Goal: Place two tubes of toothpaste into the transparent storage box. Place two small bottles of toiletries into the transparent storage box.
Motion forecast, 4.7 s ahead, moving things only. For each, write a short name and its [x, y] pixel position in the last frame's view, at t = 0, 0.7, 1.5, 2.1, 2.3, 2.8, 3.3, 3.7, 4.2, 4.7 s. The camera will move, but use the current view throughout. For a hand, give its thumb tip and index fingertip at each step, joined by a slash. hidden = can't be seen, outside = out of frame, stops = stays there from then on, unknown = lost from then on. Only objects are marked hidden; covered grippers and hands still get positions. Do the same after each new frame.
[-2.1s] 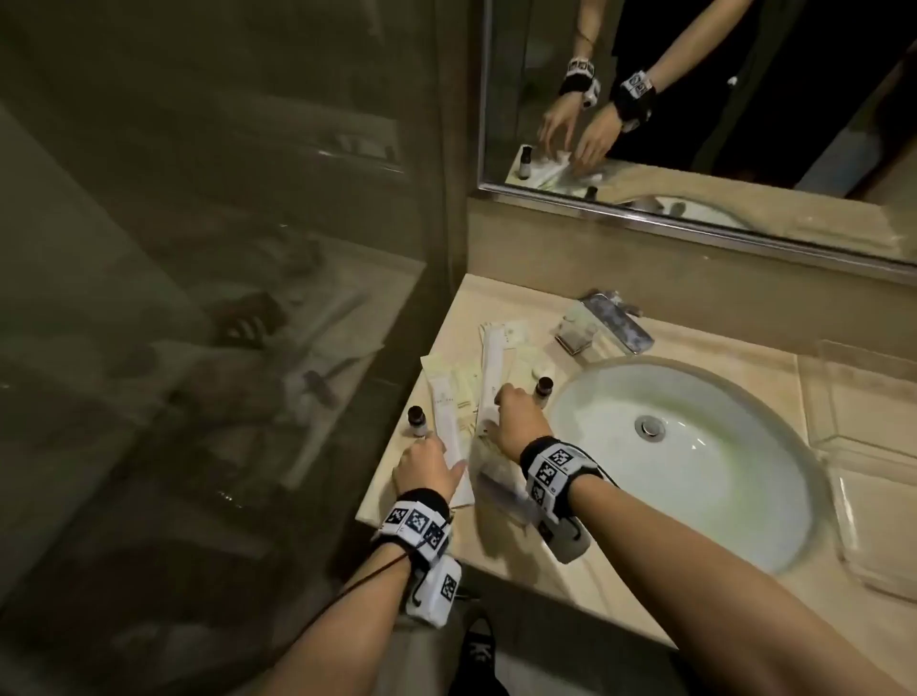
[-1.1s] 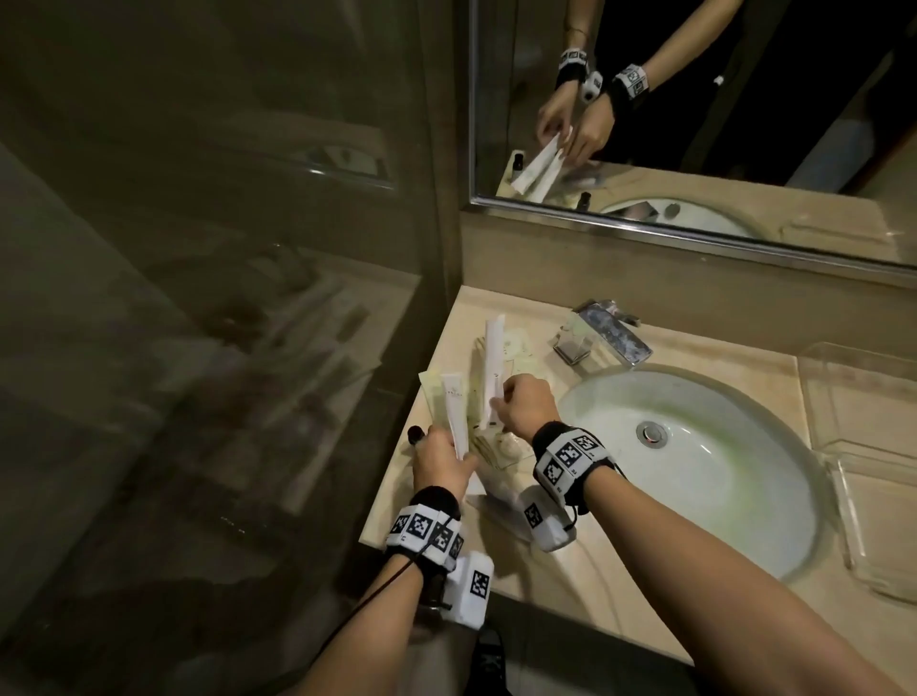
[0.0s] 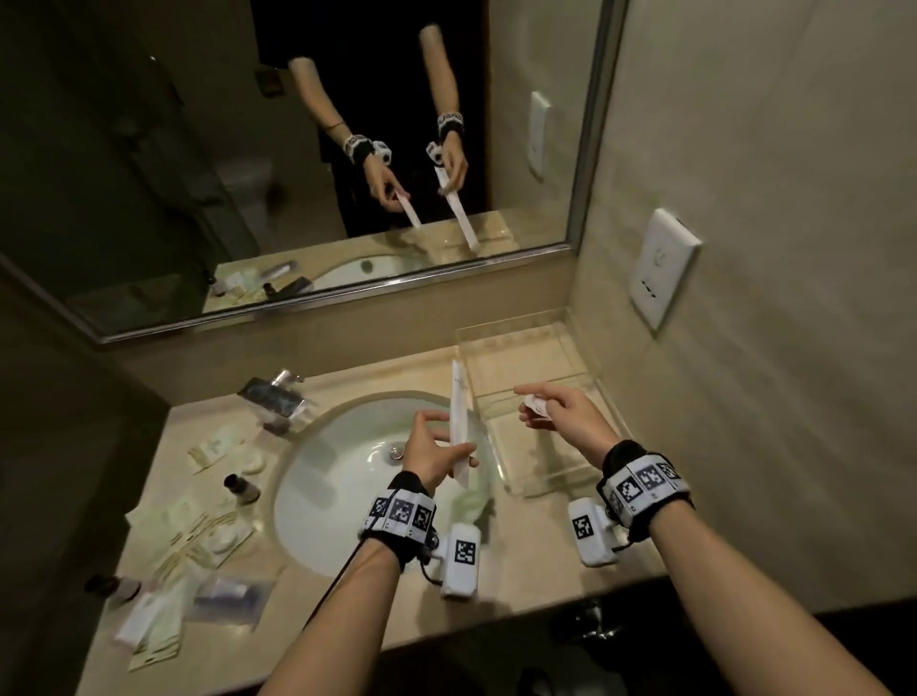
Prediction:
long white packet: [458, 419] [509, 403] [498, 409] [501, 416] [522, 427] [549, 460] [552, 466] [552, 468] [573, 460] [573, 460]
long white packet: [536, 408] [563, 420] [568, 399] [544, 459] [559, 454] [559, 454] hidden hidden hidden hidden
left hand: [472, 451]/[448, 423] [509, 435]/[500, 415] [496, 433]/[492, 419] [494, 433]/[491, 421] [506, 437]/[507, 427] [540, 454]/[539, 447] [527, 465]/[533, 451] [521, 460]/[532, 447] [429, 451]/[429, 445] [247, 536]/[246, 527]
right hand: [549, 406]/[516, 393] [583, 389]/[578, 390] [553, 371]/[553, 375] [554, 456]/[550, 451] [551, 416]/[559, 416] [570, 435]/[565, 436] [576, 440]/[570, 435] [578, 438]/[570, 433] [457, 412]/[453, 410] [296, 480]/[291, 478]

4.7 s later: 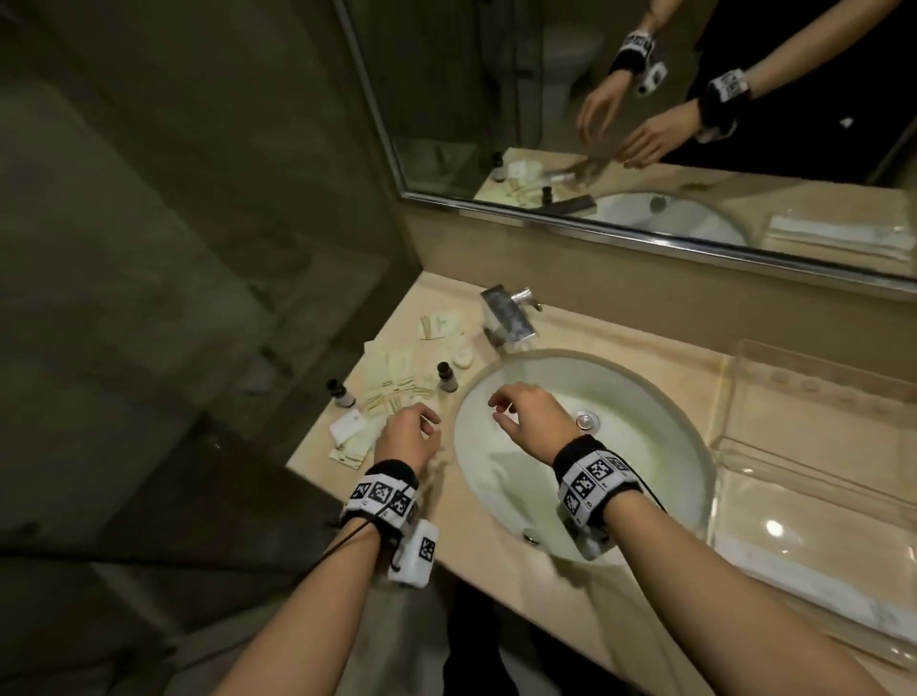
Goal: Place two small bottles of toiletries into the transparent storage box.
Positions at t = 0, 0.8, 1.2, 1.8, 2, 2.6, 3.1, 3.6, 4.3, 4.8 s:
small black-capped bottle: [341, 395] [340, 395] [360, 374] [559, 342] [645, 374] [801, 479] [834, 527] [858, 540] [897, 555] [911, 564]
small black-capped bottle: [447, 377] [446, 374] [445, 357] [605, 349] [704, 388] [862, 523] [896, 571] [911, 566] outside outside
left hand: [437, 433]/[439, 424] [345, 400]/[337, 385] [368, 375]/[363, 366] [570, 351]/[567, 338] [660, 392]/[656, 367] [805, 499]/[792, 470] [850, 560]/[820, 526] [871, 572]/[832, 527] [879, 572]/[880, 532] [884, 578]/[884, 541]
right hand: [497, 413]/[492, 407] [434, 385]/[445, 363] [434, 369]/[438, 356] [590, 362]/[606, 338] [688, 405]/[709, 379] [834, 523]/[865, 514] [868, 571]/[897, 574] [890, 573]/outside [906, 599]/outside [913, 612]/outside

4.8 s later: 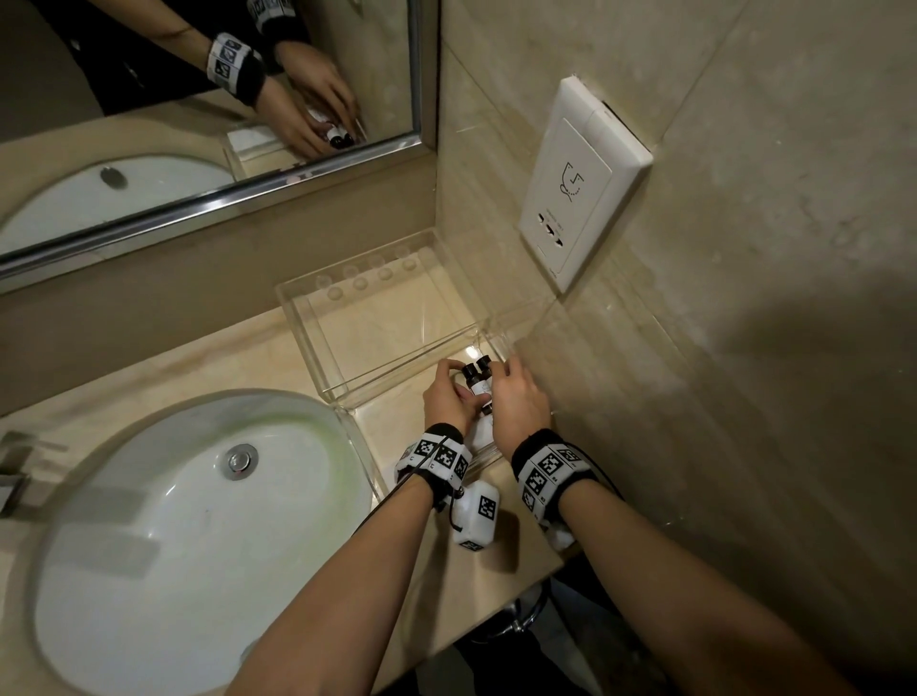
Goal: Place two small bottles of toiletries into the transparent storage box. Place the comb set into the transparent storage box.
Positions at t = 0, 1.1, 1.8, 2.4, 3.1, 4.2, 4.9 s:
long pale yellow packet: outside outside outside outside outside [246, 380] [298, 400]
long pale yellow packet: outside outside outside outside outside [369, 369] [405, 390]
left hand: [481, 397]/[465, 371] [302, 459]/[299, 448] outside outside outside [256, 407]/[235, 404] [313, 422]/[293, 422]
right hand: [503, 407]/[495, 366] [339, 444]/[329, 428] outside outside outside [388, 361]/[417, 347] [425, 392]/[441, 392]

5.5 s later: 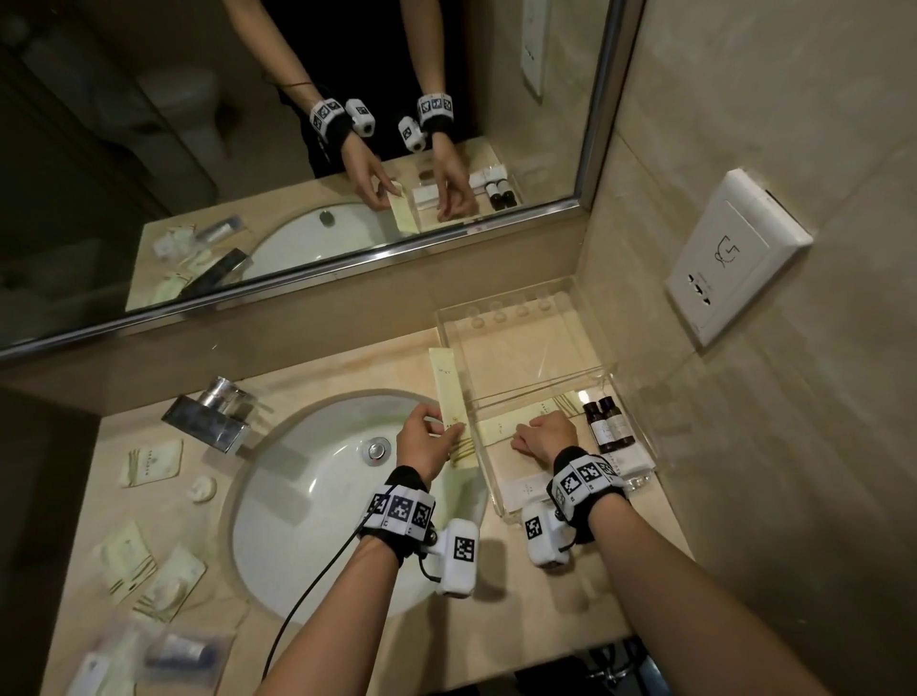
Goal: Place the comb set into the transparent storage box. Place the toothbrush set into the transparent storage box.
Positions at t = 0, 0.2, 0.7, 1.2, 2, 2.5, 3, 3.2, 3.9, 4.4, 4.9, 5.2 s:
long pale yellow packet: [451, 405] [452, 403] [499, 404] [530, 412] [533, 417] [523, 417] stops
small frosted packet with white contents: [89, 674] [89, 674] [89, 674] [89, 674] [89, 674] [89, 674] [89, 674] [89, 674] [96, 659] [79, 648] [74, 646] [146, 566]
clear pouch with blue item: [181, 656] [181, 656] [181, 656] [181, 656] [181, 656] [181, 656] [181, 656] [181, 656] [181, 656] [167, 665] [160, 641] [229, 550]
left hand: [460, 425]/[445, 420] [456, 424]/[447, 421] [486, 421]/[481, 425] [500, 442]/[508, 438] [490, 440]/[502, 426] [449, 451]/[442, 443] [203, 569]/[192, 564] [116, 631]/[107, 627] [82, 679]/[57, 658] [33, 684]/[37, 672] [31, 687]/[32, 680] [115, 601]/[114, 595]
right hand: [516, 435]/[524, 434] [511, 433]/[517, 434] [541, 403]/[545, 402] [561, 406]/[578, 397] [580, 420]/[569, 402] [500, 414]/[498, 409] [256, 506]/[252, 508] [179, 552]/[175, 553] [105, 661]/[105, 632] [156, 657]/[155, 619] [166, 676]/[176, 629] [211, 587]/[231, 548]

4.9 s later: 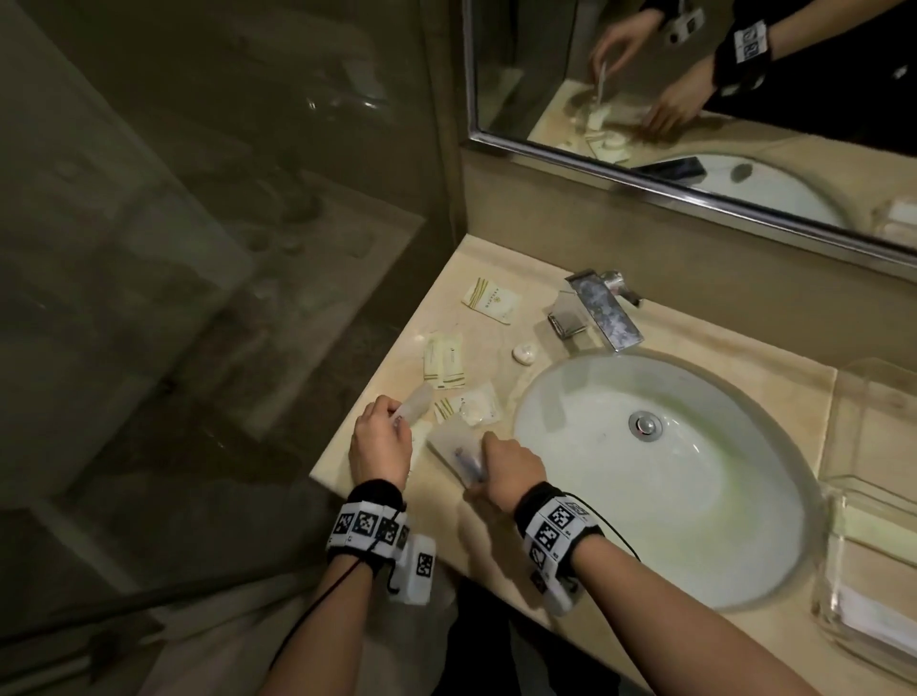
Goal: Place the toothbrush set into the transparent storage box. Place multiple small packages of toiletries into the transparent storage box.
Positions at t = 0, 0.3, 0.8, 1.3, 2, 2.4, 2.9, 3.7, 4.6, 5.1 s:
small frosted packet with white contents: [413, 406] [514, 399] [792, 500] [845, 529] [849, 533] outside outside outside outside outside
clear pouch with blue item: [461, 452] [581, 440] [907, 572] [907, 590] [880, 573] hidden hidden hidden [872, 584] [872, 584]
left hand: [400, 419]/[401, 414] [508, 415]/[509, 410] [794, 512]/[791, 504] [843, 540]/[837, 534] [849, 538]/[846, 527] outside outside outside [670, 484]/[674, 470] [442, 461]/[444, 447]
right hand: [468, 487]/[484, 456] [576, 465]/[591, 442] outside outside [909, 590]/[912, 572] outside outside outside [756, 485]/[748, 472] [516, 432]/[507, 422]

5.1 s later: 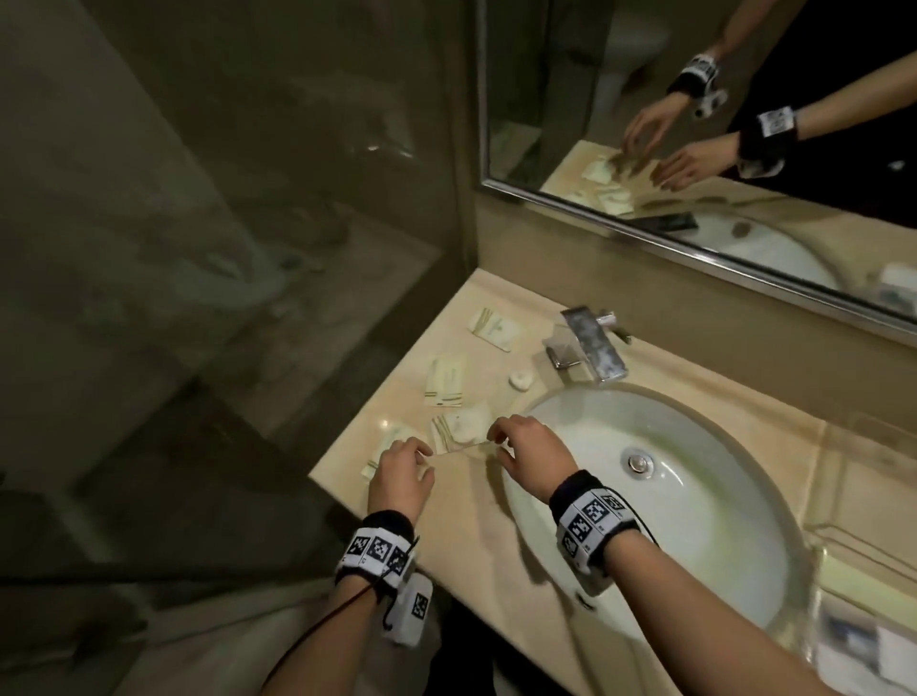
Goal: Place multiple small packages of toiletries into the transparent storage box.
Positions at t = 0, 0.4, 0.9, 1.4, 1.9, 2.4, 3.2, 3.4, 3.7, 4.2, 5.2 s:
pale yellow striped sachet: [387, 449] [405, 442] [399, 442] [439, 400] [671, 444] [843, 603] [782, 568] [765, 557] [762, 557] [827, 564] [865, 597]
pale yellow striped sachet: [446, 380] [446, 380] [442, 376] [490, 346] [780, 435] outside outside [906, 610] [888, 599] outside hidden
left hand: [429, 469]/[431, 456] [409, 450]/[395, 425] [402, 438]/[381, 417] [440, 376]/[429, 364] [691, 427]/[690, 414] outside/[895, 586] [815, 558]/[841, 562] [796, 548]/[818, 551] [786, 544]/[813, 548] [852, 572]/[852, 547] [847, 579]/[864, 579]
right hand: [500, 447]/[492, 438] [486, 400]/[488, 384] [435, 389]/[465, 370] [488, 358]/[500, 357] [785, 450]/[790, 442] outside outside outside [910, 626]/outside outside/[891, 570] outside

